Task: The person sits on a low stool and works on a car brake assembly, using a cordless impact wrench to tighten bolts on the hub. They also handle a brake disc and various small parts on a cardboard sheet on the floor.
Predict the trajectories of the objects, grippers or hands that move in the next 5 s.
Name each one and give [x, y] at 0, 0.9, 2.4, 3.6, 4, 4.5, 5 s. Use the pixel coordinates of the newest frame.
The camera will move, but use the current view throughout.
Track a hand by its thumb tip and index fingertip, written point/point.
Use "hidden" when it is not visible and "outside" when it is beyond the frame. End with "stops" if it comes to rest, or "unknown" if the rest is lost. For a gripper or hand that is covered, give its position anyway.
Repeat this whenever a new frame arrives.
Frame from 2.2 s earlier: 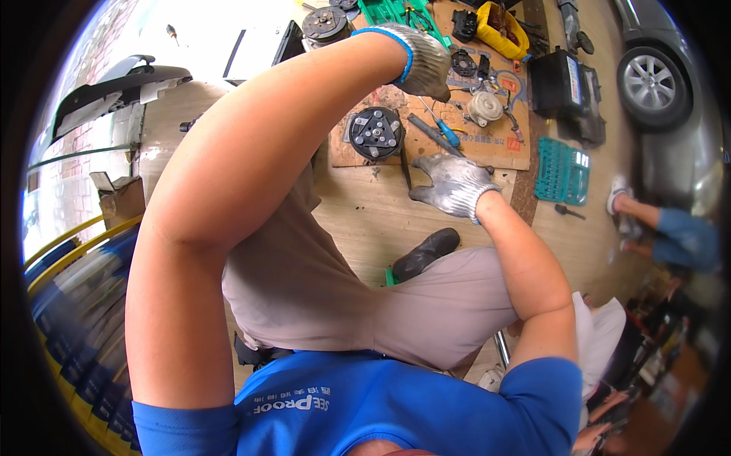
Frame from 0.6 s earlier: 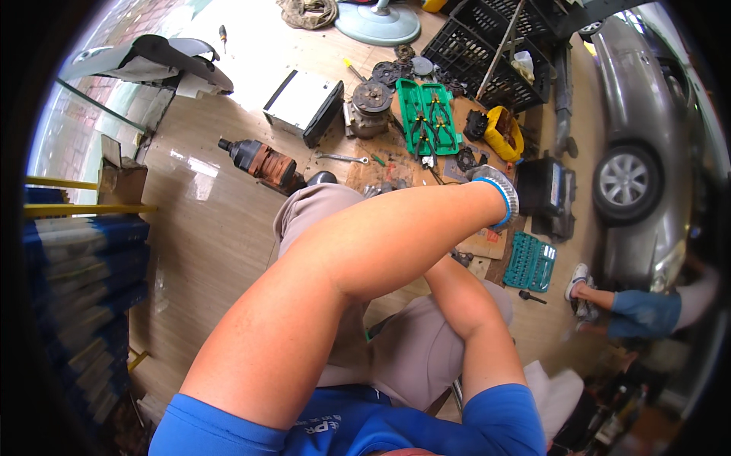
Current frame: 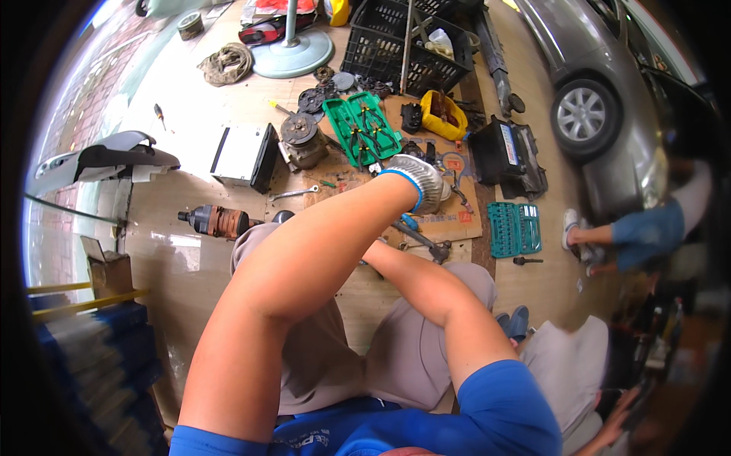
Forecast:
left hand: [431, 204]/[418, 197] [427, 204]/[418, 198] [421, 204]/[410, 196] [422, 197]/[408, 189] [423, 198]/[422, 192] [423, 199]/[416, 190] [429, 194]/[417, 178]

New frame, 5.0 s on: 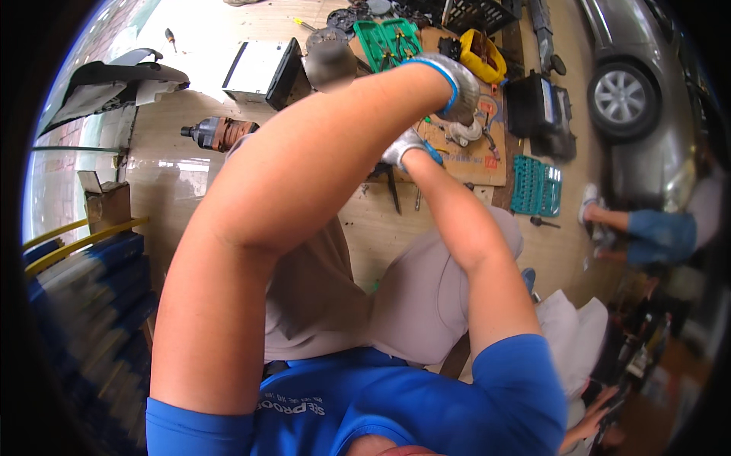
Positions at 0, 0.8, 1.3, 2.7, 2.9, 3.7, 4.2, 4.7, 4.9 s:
black round compressor clutch pulley: [380, 165] [370, 153] [356, 159] [362, 161] [361, 163] [376, 156] hidden hidden hidden
left hand: [468, 123]/[455, 106] [457, 124]/[436, 107] [455, 113]/[438, 99] [465, 113]/[447, 101] [461, 113]/[443, 100] [471, 124]/[456, 108] [469, 133]/[453, 116] [459, 122]/[444, 110] [467, 128]/[447, 113]
right hand: [363, 139]/[375, 123] [380, 164]/[387, 126] [354, 172]/[355, 133] [372, 164]/[361, 130] [357, 167]/[354, 133] [359, 226]/[365, 199] [352, 169]/[341, 131] [339, 159]/[350, 119] [354, 152]/[370, 122]

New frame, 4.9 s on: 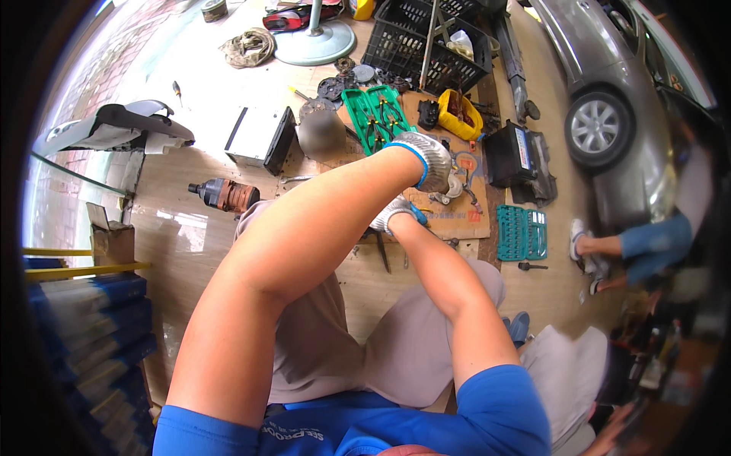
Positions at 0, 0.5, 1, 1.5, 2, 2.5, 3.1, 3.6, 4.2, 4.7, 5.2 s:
black round compressor clutch pulley: hidden hidden hidden hidden hidden hidden hidden [369, 213] [355, 209] [359, 214] [360, 212]
left hand: [442, 187]/[425, 174] [450, 195]/[437, 182] [442, 190]/[429, 177] [439, 183]/[425, 171] [452, 189]/[436, 175] [441, 179]/[435, 171] [452, 179]/[437, 168] [445, 177]/[428, 162] [432, 177]/[406, 161] [430, 178]/[409, 163] [444, 193]/[420, 173]
right hand: [344, 215]/[359, 186] [347, 262]/[352, 244] [318, 229]/[318, 194] [351, 213]/[363, 188] [339, 268]/[336, 239] [332, 235]/[334, 201] [363, 248]/[375, 225] [343, 271]/[346, 252] [337, 234]/[335, 210] [350, 223]/[368, 200] [333, 261]/[336, 239]

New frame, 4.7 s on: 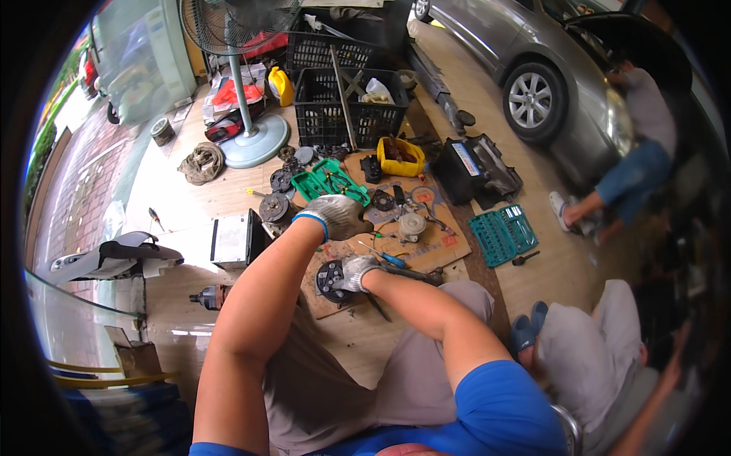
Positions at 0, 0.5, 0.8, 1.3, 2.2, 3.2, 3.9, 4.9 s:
left hand: [371, 228]/[352, 222] [388, 236]/[365, 227] [380, 235]/[358, 227] [367, 228]/[347, 223] [372, 229]/[361, 223] [376, 227]/[357, 223] [365, 226]/[347, 223] [350, 221]/[333, 221]
right hand: [332, 291]/[342, 266] [328, 327]/[326, 308] [329, 308]/[315, 285] [321, 289]/[333, 265] [329, 309]/[320, 285] [338, 305]/[340, 265] [341, 303]/[323, 265] [330, 307]/[313, 263]

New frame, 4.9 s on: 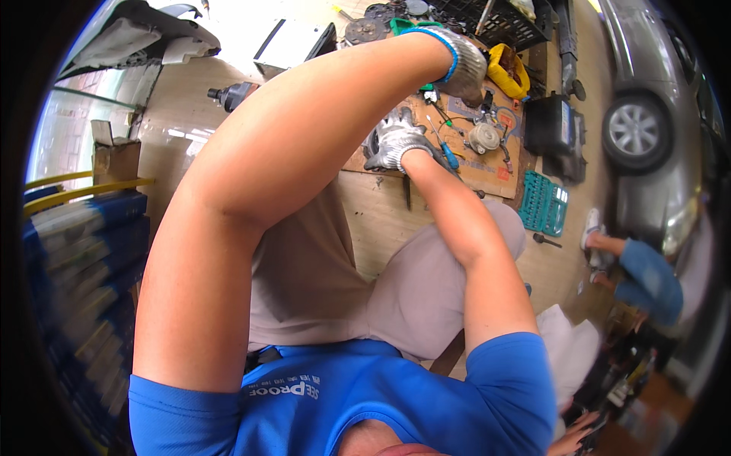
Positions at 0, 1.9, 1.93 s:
left hand: [473, 97]/[450, 83] [464, 115]/[471, 90] [464, 112]/[469, 86]
right hand: [370, 166]/[378, 110] [351, 155]/[354, 130] [351, 153]/[355, 129]

